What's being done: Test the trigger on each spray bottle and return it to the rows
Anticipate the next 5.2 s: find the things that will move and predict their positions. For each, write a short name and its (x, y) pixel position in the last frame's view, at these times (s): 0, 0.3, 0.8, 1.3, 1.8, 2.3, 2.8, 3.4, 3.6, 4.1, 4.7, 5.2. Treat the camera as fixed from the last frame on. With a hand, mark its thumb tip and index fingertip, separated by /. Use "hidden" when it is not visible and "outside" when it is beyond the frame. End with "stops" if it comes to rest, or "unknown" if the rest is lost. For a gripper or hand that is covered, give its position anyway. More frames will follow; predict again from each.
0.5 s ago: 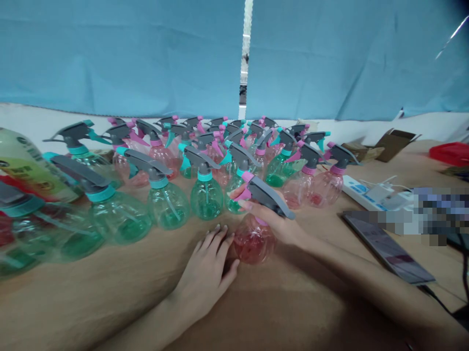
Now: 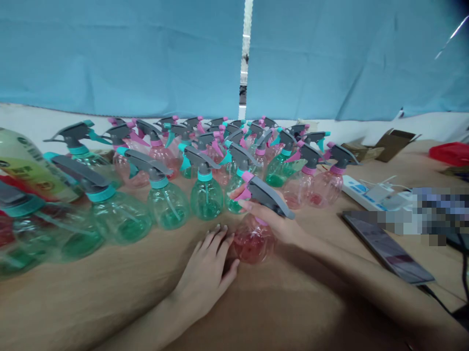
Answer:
right hand: (243, 205)/(238, 200) (242, 204)/(238, 200) (241, 204)/(240, 204) (242, 203)/(244, 209) (245, 202)/(251, 212) (243, 207)/(239, 203) (243, 207)/(237, 201) (243, 206)/(239, 203) (242, 204)/(241, 206) (243, 204)/(247, 213) (242, 207)/(240, 203) (239, 210)/(238, 203)

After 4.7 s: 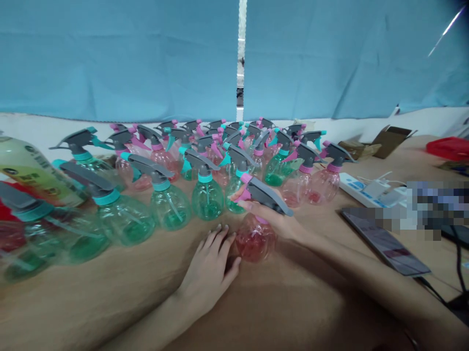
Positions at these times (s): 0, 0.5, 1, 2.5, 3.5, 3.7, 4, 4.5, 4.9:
pink spray bottle with grey head: (258, 225) (255, 228) (256, 231) hidden (271, 178) stops
pink spray bottle with grey head: (299, 180) (299, 180) (299, 180) (299, 180) (303, 182) (309, 196) (289, 233) (250, 268) (239, 256)
left hand: (236, 257)/(235, 239) (236, 257)/(235, 240) (236, 256)/(234, 239) (236, 251)/(234, 230) (238, 246)/(238, 230) (247, 248)/(247, 231) (272, 271)/(262, 227) (258, 305)/(247, 244) (251, 295)/(239, 239)
right hand: (242, 205)/(239, 202) (238, 209)/(238, 202) (246, 227)/(245, 206) unknown

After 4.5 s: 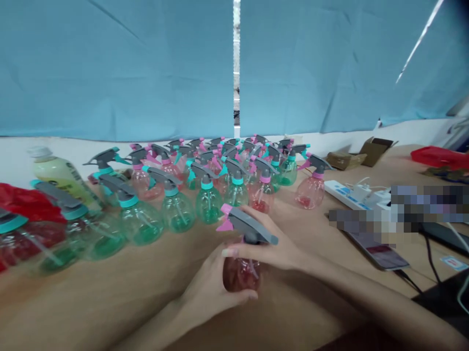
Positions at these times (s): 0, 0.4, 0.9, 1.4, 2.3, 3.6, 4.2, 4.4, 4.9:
pink spray bottle with grey head: (244, 258) (236, 248) (241, 228) (240, 226) (242, 226) stops
left hand: (251, 290)/(242, 240) (245, 282)/(236, 235) (231, 264)/(225, 235) (230, 260)/(225, 236) stops
right hand: (226, 256)/(229, 229) (212, 231)/(211, 220) (226, 207)/(230, 208) (224, 205)/(235, 210) (227, 208)/(224, 201) (227, 211)/(221, 203) (230, 210)/(228, 209) (229, 208)/(233, 211) (229, 207)/(234, 213)

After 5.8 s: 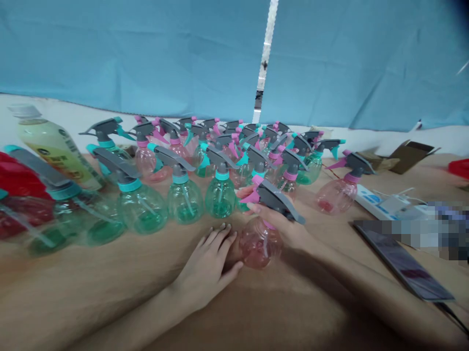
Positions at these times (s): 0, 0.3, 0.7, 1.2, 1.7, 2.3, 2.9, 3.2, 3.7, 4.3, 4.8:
right hand: (251, 209)/(244, 196) (250, 208)/(245, 198) (250, 209)/(245, 198) (251, 208)/(245, 196) (252, 208)/(244, 198) (252, 204)/(251, 207) (252, 207)/(250, 207) (252, 207)/(245, 198) (252, 208)/(245, 199) (252, 208)/(245, 200) (253, 210)/(249, 209)

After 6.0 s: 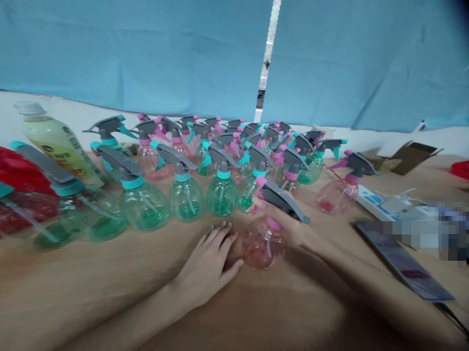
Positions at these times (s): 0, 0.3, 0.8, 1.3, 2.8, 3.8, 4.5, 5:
right hand: (256, 204)/(262, 213) (255, 206)/(256, 211) (256, 208)/(248, 203) (256, 208)/(246, 202) (254, 207)/(251, 204) (256, 204)/(252, 209) (254, 228)/(253, 199) (270, 246)/(274, 220)

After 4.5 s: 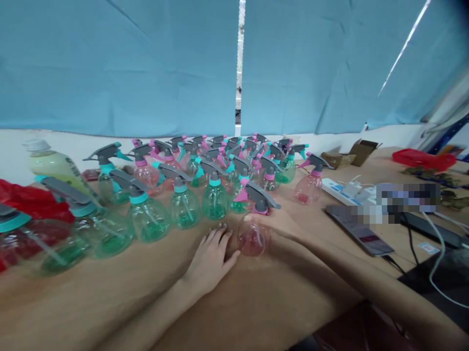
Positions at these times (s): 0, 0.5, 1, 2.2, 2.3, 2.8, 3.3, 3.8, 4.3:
pink spray bottle with grey head: (256, 223) (264, 224) (303, 202) (288, 180) stops
pink spray bottle with grey head: (311, 182) (311, 182) (311, 182) (311, 182) (311, 182) (318, 181) (292, 214) (243, 238) (238, 240)
left hand: (237, 251)/(232, 233) (236, 249)/(233, 232) (253, 248)/(250, 232) (293, 225)/(293, 213) (294, 224)/(294, 213) (296, 223)/(299, 214) (295, 236)/(283, 206) (250, 257)/(239, 220) (245, 267)/(232, 223)
right hand: (244, 218)/(241, 198) (258, 231)/(260, 212) (301, 204)/(304, 194) (321, 175)/(319, 176) (323, 173)/(324, 173) (322, 168)/(321, 168) (310, 197)/(305, 189) (240, 231)/(241, 212) (222, 219)/(216, 213)

